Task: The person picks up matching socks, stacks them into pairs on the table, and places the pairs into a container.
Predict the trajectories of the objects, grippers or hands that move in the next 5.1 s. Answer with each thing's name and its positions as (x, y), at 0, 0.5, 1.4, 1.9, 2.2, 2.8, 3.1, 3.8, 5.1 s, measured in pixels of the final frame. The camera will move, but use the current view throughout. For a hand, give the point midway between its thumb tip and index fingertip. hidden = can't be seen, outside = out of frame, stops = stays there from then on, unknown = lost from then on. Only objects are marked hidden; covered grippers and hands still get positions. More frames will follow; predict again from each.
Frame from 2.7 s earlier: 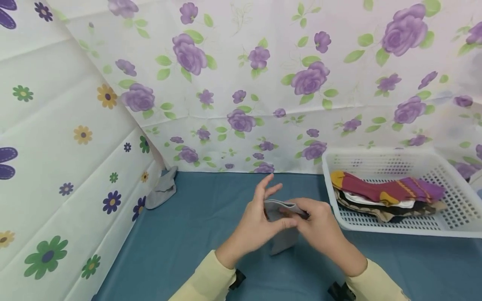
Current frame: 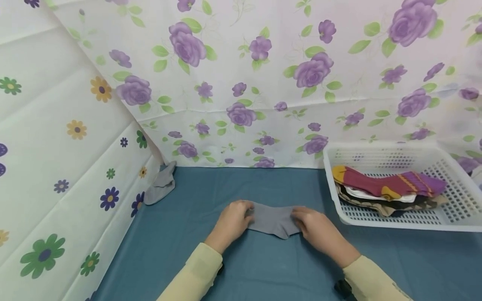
gray ankle sock: (161, 186) (161, 186) (161, 186) (164, 178) (168, 179) (185, 186) (210, 182) (272, 195) (277, 220)
left hand: (251, 210) (244, 214) (182, 174) (171, 179) (169, 183) (183, 195) (202, 187) (261, 192) (275, 204)
right hand: (289, 217) (291, 221) (291, 212) (291, 213) (292, 215) (288, 217) (286, 216) (272, 205) (270, 205)

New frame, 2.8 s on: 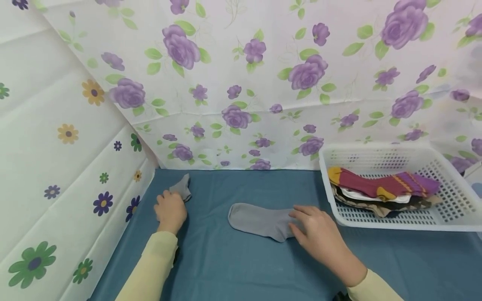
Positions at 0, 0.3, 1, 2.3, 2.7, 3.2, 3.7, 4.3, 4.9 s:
gray ankle sock: (180, 189) (205, 184) (267, 197) (272, 222) (269, 220) (268, 217) (261, 210) (260, 196) (267, 217)
left hand: (179, 198) (198, 190) (257, 195) (271, 206) (263, 206) (254, 195) (239, 189) (225, 182) (231, 204)
right hand: (284, 219) (282, 218) (268, 207) (266, 207) (268, 208) (270, 219) (285, 219) (293, 192) (293, 207)

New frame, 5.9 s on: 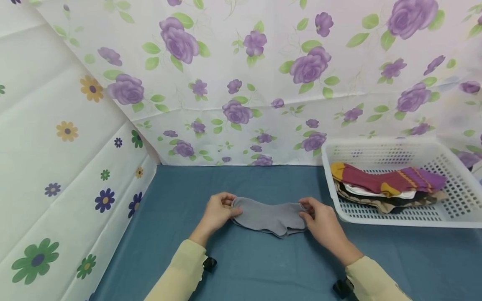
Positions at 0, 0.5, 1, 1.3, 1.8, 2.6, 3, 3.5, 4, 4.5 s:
left hand: (237, 203) (237, 204) (234, 197) (248, 207) (249, 212) (247, 212) (232, 197) (234, 203) (236, 205) (234, 201)
right hand: (295, 206) (297, 205) (298, 202) (284, 207) (277, 218) (279, 220) (290, 205) (295, 212) (292, 208) (292, 205)

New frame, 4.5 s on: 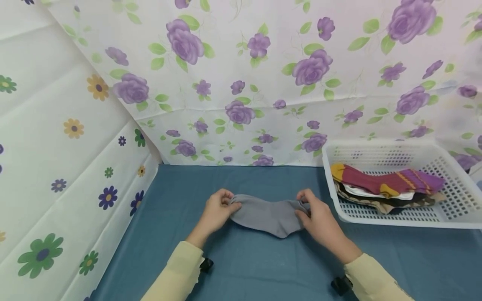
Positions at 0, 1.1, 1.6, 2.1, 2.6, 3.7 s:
gray ankle sock: (269, 221) (294, 211) (347, 178) (382, 170) (385, 173) (383, 181)
gray ankle sock: (269, 215) (294, 206) (347, 174) (382, 167) (385, 169) (383, 176)
left hand: (235, 200) (250, 190) (296, 163) (332, 157) (339, 166) (314, 150)
right hand: (293, 204) (321, 194) (376, 164) (415, 155) (411, 159) (414, 163)

